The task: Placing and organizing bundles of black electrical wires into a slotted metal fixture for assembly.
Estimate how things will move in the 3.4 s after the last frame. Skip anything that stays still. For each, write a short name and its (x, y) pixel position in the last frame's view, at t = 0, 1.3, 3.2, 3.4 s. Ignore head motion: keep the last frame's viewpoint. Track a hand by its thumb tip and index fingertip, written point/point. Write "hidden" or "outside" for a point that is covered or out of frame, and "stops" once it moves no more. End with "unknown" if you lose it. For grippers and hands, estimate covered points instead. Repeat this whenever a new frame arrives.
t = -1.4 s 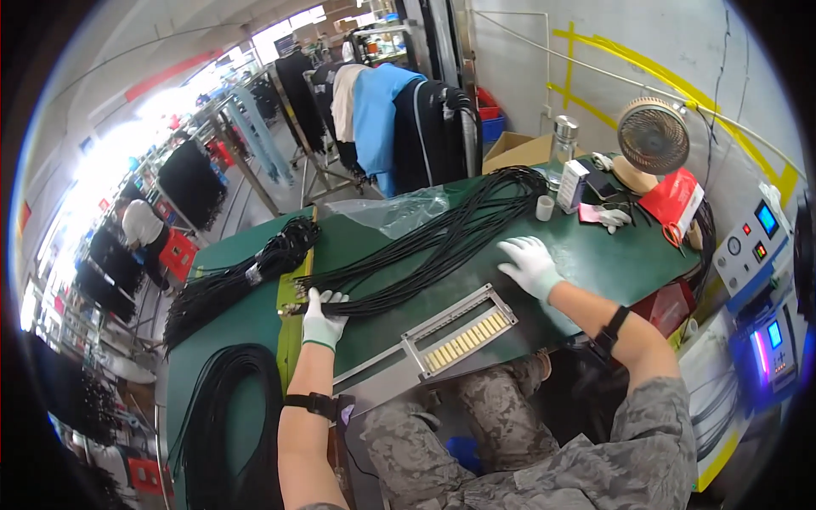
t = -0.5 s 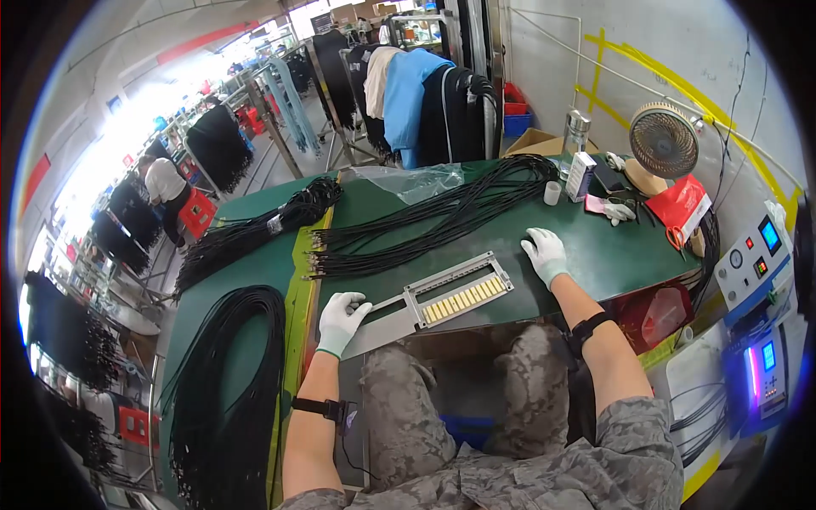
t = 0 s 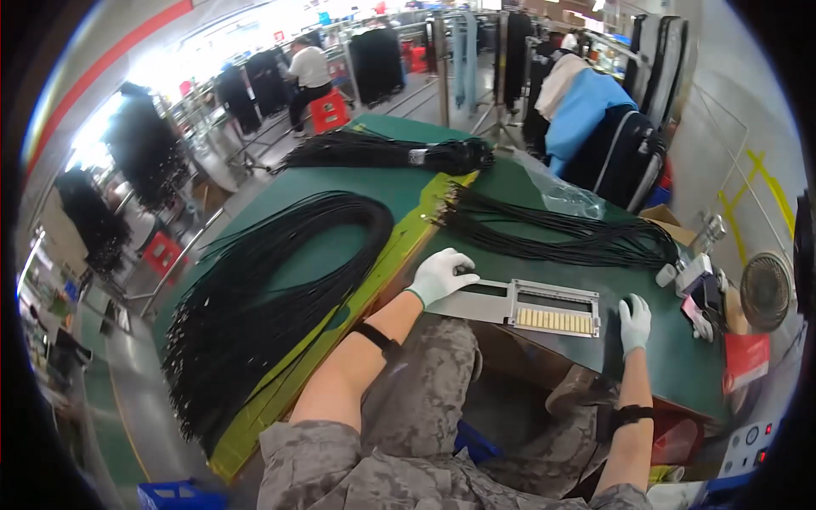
slotted metal fixture: (525, 307) (517, 314) (505, 332) (506, 332)
left hand: (470, 280)/(463, 269) (470, 259)/(466, 242) (361, 260)/(343, 248) (369, 246)/(350, 233)
right hand: (616, 303)/(626, 293) (548, 344)/(565, 304) (569, 316)/(577, 295) (571, 315)/(578, 295)

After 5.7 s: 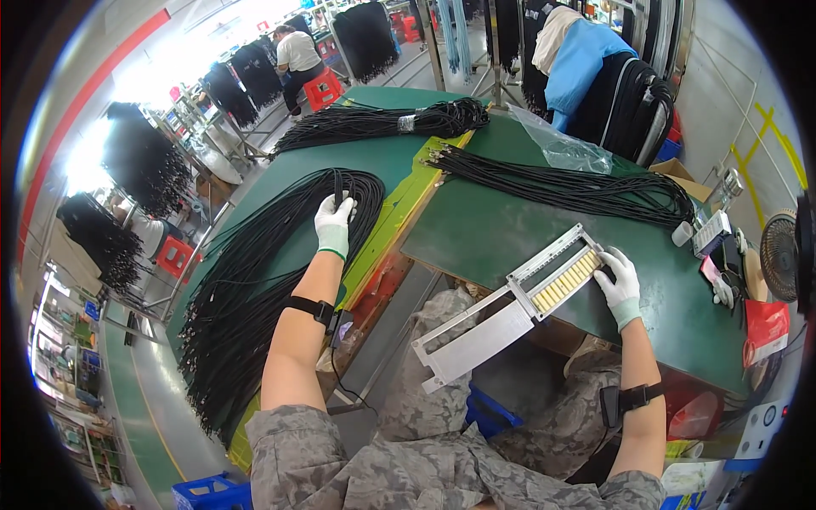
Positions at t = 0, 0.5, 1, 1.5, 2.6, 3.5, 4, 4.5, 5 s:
slotted metal fixture: hidden (519, 299) (545, 293) (545, 293) (545, 293) (531, 296) stops
small bundle of black wires: (337, 191) (308, 193) (331, 226) (308, 274) (643, 317) (664, 319) stops
left hand: (350, 200)/(346, 194) (322, 196)/(330, 204) (295, 258)/(265, 236) (229, 262)/(228, 247) (551, 263)/(549, 250) (501, 290)/(501, 260) (491, 300)/(508, 271) (492, 301)/(502, 269) (495, 303)/(502, 266)

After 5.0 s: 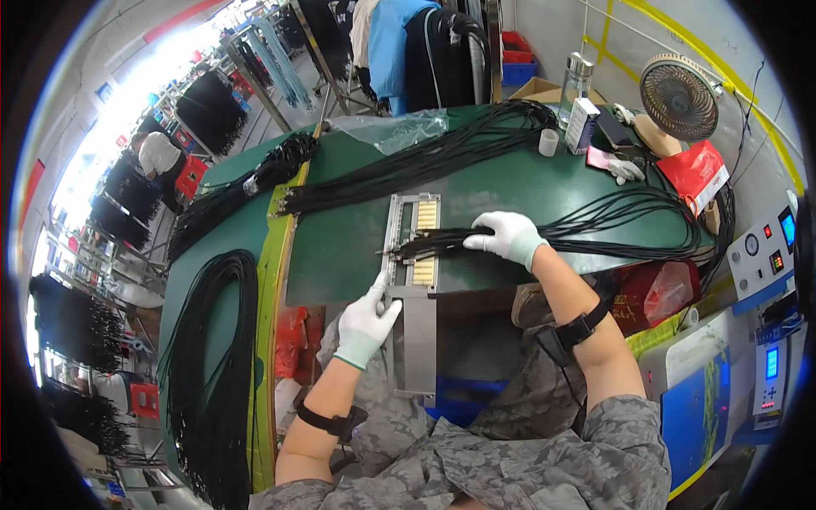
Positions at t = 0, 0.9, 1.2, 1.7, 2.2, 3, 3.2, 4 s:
small bundle of black wires: (561, 235) (553, 221) (542, 218) stops
left hand: (392, 306)/(381, 270) (390, 272)/(380, 260) (401, 276)/(395, 273) (396, 280)/(393, 279) (384, 276)/(381, 278) (408, 283)/(405, 270) (428, 295)/(424, 275) (412, 280)/(403, 280)
right hand: (473, 243)/(480, 228) (453, 246)/(456, 242) (443, 259)/(444, 254) (425, 280)/(425, 270) (434, 275)/(437, 267) (437, 280)/(445, 273) (443, 266)/(449, 258) (434, 278)/(434, 271)

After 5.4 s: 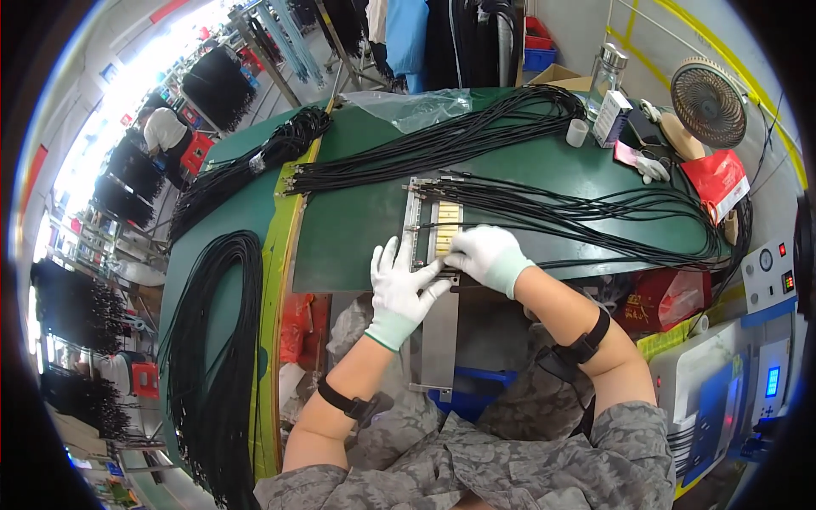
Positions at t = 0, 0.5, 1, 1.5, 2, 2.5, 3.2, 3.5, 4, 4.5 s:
left hand: (446, 282)/(438, 255) (452, 284)/(444, 253) (416, 258)/(409, 260) (401, 253)/(388, 261) (391, 248)/(391, 245) (396, 250)/(399, 247) (445, 268)/(445, 252) (412, 244)/(411, 241) (396, 241)/(401, 239) (401, 243)/(403, 236)
right hand: (453, 262)/(459, 257) (468, 228)/(472, 220) (459, 257)/(462, 242) (451, 264)/(455, 255) (466, 248)/(472, 248) (468, 251)/(473, 250) (481, 209)/(486, 203) (482, 226)/(486, 217) (459, 248)/(461, 243) (465, 251)/(463, 245)

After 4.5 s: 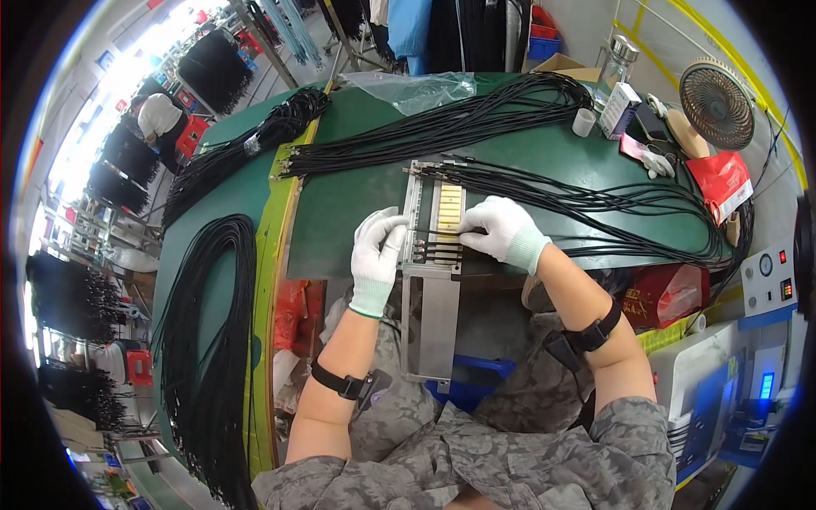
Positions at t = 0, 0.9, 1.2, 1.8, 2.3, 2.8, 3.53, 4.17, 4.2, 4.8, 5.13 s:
left hand: (399, 229)/(401, 221) (447, 256)/(444, 231) (450, 256)/(446, 229) (448, 253)/(444, 228) (406, 225)/(405, 227) (392, 223)/(393, 223) (393, 223)/(395, 220) (446, 247)/(444, 227) (447, 248)/(444, 227) (423, 227)/(424, 220) (422, 225)/(418, 226)
right hand: (465, 238)/(463, 232) (466, 235)/(468, 228) (479, 200)/(481, 187) (481, 195)/(486, 189) (480, 227)/(481, 218) (464, 227)/(467, 222) (482, 224)/(485, 222) (475, 202)/(478, 192) (476, 200)/(479, 189) (475, 208)/(479, 201) (458, 227)/(459, 215)

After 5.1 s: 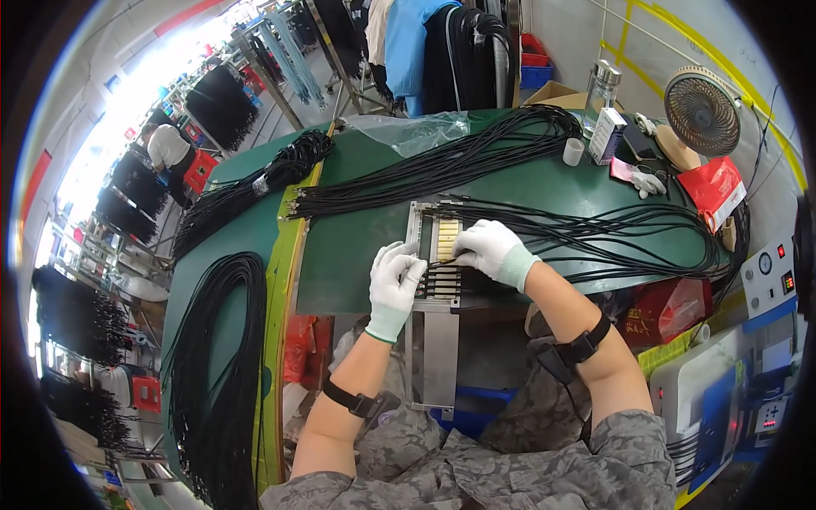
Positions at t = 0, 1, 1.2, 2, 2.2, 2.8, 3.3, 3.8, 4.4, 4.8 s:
left hand: (422, 264)/(419, 265) (393, 255)/(393, 253) (394, 255)/(396, 254) (440, 271)/(437, 250) (443, 275)/(443, 258) (424, 258)/(420, 251) (402, 249)/(401, 258) (395, 247)/(392, 246) (437, 260)/(434, 245) (445, 269)/(446, 253)
right hand: (456, 264)/(457, 252) (476, 251)/(480, 249) (476, 249)/(480, 248) (472, 254)/(475, 253) (471, 243)/(473, 238) (475, 238)/(479, 231) (460, 255)/(463, 247) (474, 244)/(477, 243) (470, 250)/(476, 250) (475, 226)/(480, 221)

